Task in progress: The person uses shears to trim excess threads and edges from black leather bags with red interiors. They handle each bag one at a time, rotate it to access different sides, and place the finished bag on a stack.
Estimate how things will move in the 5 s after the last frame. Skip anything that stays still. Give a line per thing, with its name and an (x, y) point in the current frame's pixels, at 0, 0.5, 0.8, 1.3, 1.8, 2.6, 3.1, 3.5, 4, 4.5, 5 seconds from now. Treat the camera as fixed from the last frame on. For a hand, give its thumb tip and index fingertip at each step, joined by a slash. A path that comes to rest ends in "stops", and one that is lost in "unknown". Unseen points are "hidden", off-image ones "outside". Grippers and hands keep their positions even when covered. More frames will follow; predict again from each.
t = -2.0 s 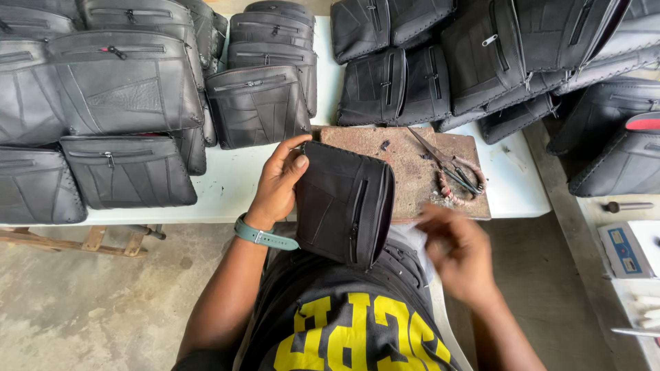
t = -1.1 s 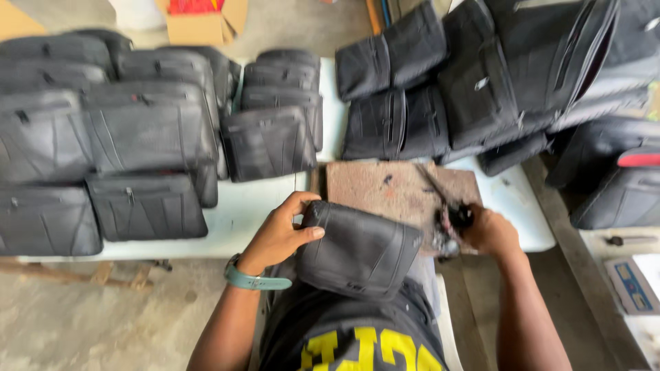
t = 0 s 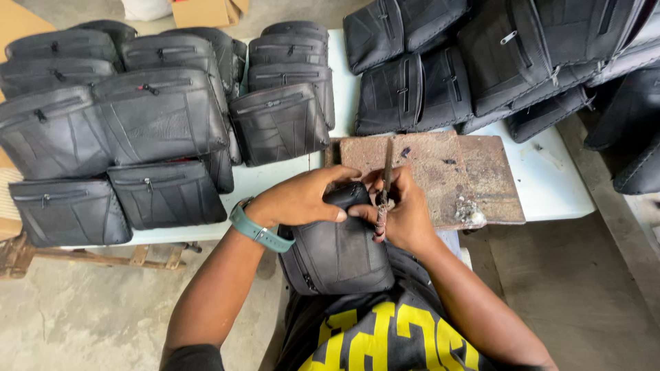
black leather zip pouch: (338, 250) (345, 257) (344, 257) (345, 248) (354, 250) (357, 249) (357, 244) (360, 243) (360, 243) (359, 244) (359, 233)
metal shears with cloth-wrapped handles: (384, 196) (340, 225) (349, 206) (422, 266) (439, 247) (458, 235) (426, 268) (421, 264) (418, 260) (415, 261) (467, 233)
left hand: (342, 219)/(358, 174) (343, 206)/(362, 181) (347, 206)/(362, 183) (347, 238)/(368, 202) (367, 237)/(387, 206) (372, 232)/(393, 205) (375, 233)/(389, 191) (375, 234)/(393, 190) (378, 231)/(393, 190) (378, 228)/(392, 189) (360, 199)/(359, 175)
right hand: (354, 209)/(381, 186) (368, 214)/(361, 198) (357, 211)/(363, 201) (448, 283)/(436, 300) (464, 261)/(467, 276) (473, 257)/(472, 233) (467, 279)/(450, 311) (459, 269)/(437, 305) (455, 269)/(436, 304) (438, 278)/(430, 303) (443, 274)/(447, 254)

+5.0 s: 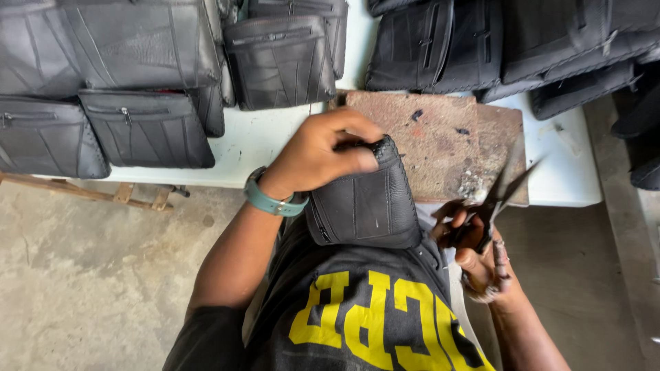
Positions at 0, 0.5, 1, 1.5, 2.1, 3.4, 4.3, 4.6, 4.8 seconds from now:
black leather zip pouch: (364, 198) (358, 159) (387, 184) (360, 226) (358, 225) (373, 228) (369, 204) (372, 215) (368, 216)
metal shears with cloth-wrapped handles: (490, 211) (491, 178) (519, 168) (457, 205) (472, 234) (487, 239) (442, 239) (437, 238) (433, 240)
left hand: (370, 159)/(373, 131) (328, 132)/(321, 116) (328, 267)/(331, 239) (393, 210)/(435, 167) (398, 210)/(406, 186) (405, 221)/(424, 185) (390, 157)/(390, 146) (378, 203)/(409, 162) (381, 204)/(413, 160)
right hand: (451, 251)/(458, 229) (437, 206)/(455, 178) (447, 193)/(469, 177) (401, 237)/(417, 206) (466, 259)/(454, 259) (491, 260)/(498, 249) (472, 252)/(440, 275) (470, 250)/(444, 275) (464, 248)/(444, 276)

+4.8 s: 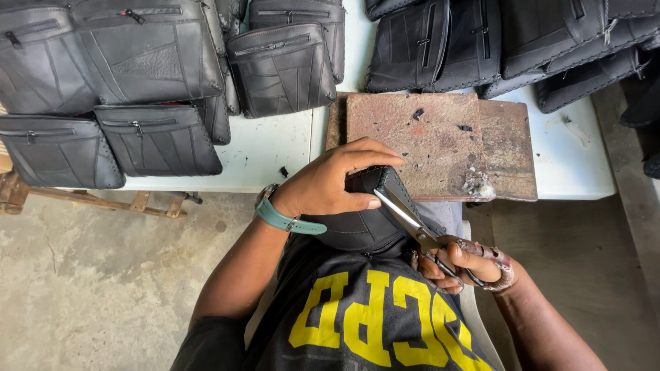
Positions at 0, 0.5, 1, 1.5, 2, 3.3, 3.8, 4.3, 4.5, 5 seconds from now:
black leather zip pouch: (361, 218) (361, 220) (369, 216) (373, 216) (364, 209) (361, 199) stops
metal shears with cloth-wrapped handles: (428, 240) (426, 239) (476, 178) (447, 142) (447, 145) (442, 141) stops
left hand: (374, 206)/(403, 162) (377, 203)/(400, 161) (380, 194)/(394, 149) (383, 186)/(371, 142) (375, 172)/(385, 142) (345, 184)/(347, 165) (356, 186)/(354, 167) (364, 186)/(362, 171) stops
right hand: (460, 248)/(443, 276) (457, 250)/(442, 274) (431, 211)/(453, 208) (401, 176)/(414, 164) (399, 175)/(412, 162) (358, 185)/(361, 167) (373, 179)/(373, 177) (382, 175)/(386, 180) stops

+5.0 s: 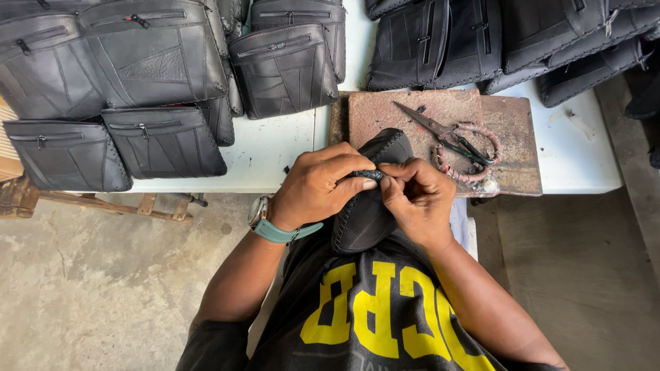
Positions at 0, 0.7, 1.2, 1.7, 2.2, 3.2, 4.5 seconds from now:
black leather zip pouch: (367, 199) (367, 200) (365, 201) (368, 201) (366, 198) (392, 190) (341, 199)
metal shears with cloth-wrapped handles: (450, 138) (450, 138) (450, 138) (450, 138) (450, 138) (450, 138) (486, 145)
left hand: (372, 184)/(370, 170) (373, 185)/(371, 171) (372, 185)/(370, 171) (362, 180)/(365, 161) (355, 173)/(360, 158) (324, 124)/(336, 105) (374, 171)/(390, 144)
right hand: (386, 179)/(389, 177) (387, 177)/(390, 178) (387, 177)/(387, 176) (394, 169)/(401, 159) (365, 191)/(367, 183) (412, 198)/(430, 188) (462, 178)/(466, 163)

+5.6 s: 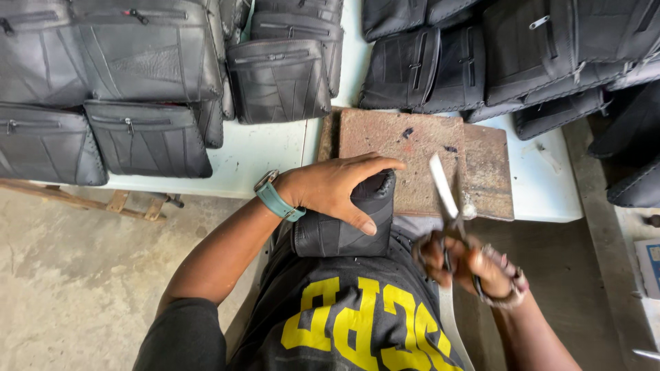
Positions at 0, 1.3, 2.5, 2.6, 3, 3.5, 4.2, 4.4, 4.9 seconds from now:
black leather zip pouch: (342, 222) (346, 230) (341, 227) (341, 228) (341, 229) (352, 230) (351, 232) (351, 231) (344, 227)
metal shears with cloth-wrapped handles: (456, 229) (440, 266) (448, 229) (450, 228) (459, 241) (428, 266) (431, 269) (432, 270) (440, 252)
left hand: (370, 234)/(402, 167) (391, 228)/(409, 176) (377, 225)/(398, 187) (377, 224)/(400, 188) (381, 233)/(403, 178) (386, 229)/(407, 173) (389, 220)/(402, 172) (391, 222)/(404, 172) (375, 229)/(406, 182)
right hand: (482, 259)/(439, 266) (456, 284)/(456, 302) (487, 237)/(479, 257) (496, 235)/(482, 253) (482, 266)/(469, 262) (468, 265)/(440, 309) (459, 276)/(442, 309) (455, 281)/(450, 307) (476, 259)/(459, 287)

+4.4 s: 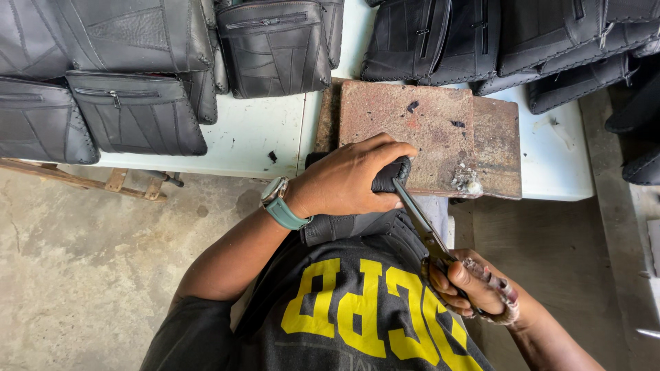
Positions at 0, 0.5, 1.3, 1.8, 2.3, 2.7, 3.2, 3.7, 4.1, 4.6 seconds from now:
black leather zip pouch: (356, 213) (348, 209) (348, 207) (350, 208) (391, 171) (365, 191) (360, 202) (358, 214) (367, 214) (367, 213)
metal shears with cloth-wrapped handles: (440, 254) (449, 235) (461, 211) (463, 212) (514, 159) (433, 153) (439, 166) (441, 251) (437, 246) (437, 241)
left hand: (398, 205)/(414, 151) (381, 211)/(415, 162) (380, 206)/(418, 160) (380, 206)/(417, 160) (350, 146)/(342, 111) (342, 184)/(341, 136) (398, 170)/(404, 160) (382, 201)/(411, 159) (392, 203)/(416, 167) (392, 199)/(415, 163)
right hand: (464, 266)/(457, 292) (489, 244)/(468, 271) (491, 227)/(486, 240) (487, 237)/(493, 241) (479, 201)/(459, 192) (393, 193)/(396, 169) (403, 190)/(412, 177) (470, 265)/(447, 288) (466, 257)/(446, 282) (460, 260)/(447, 278)

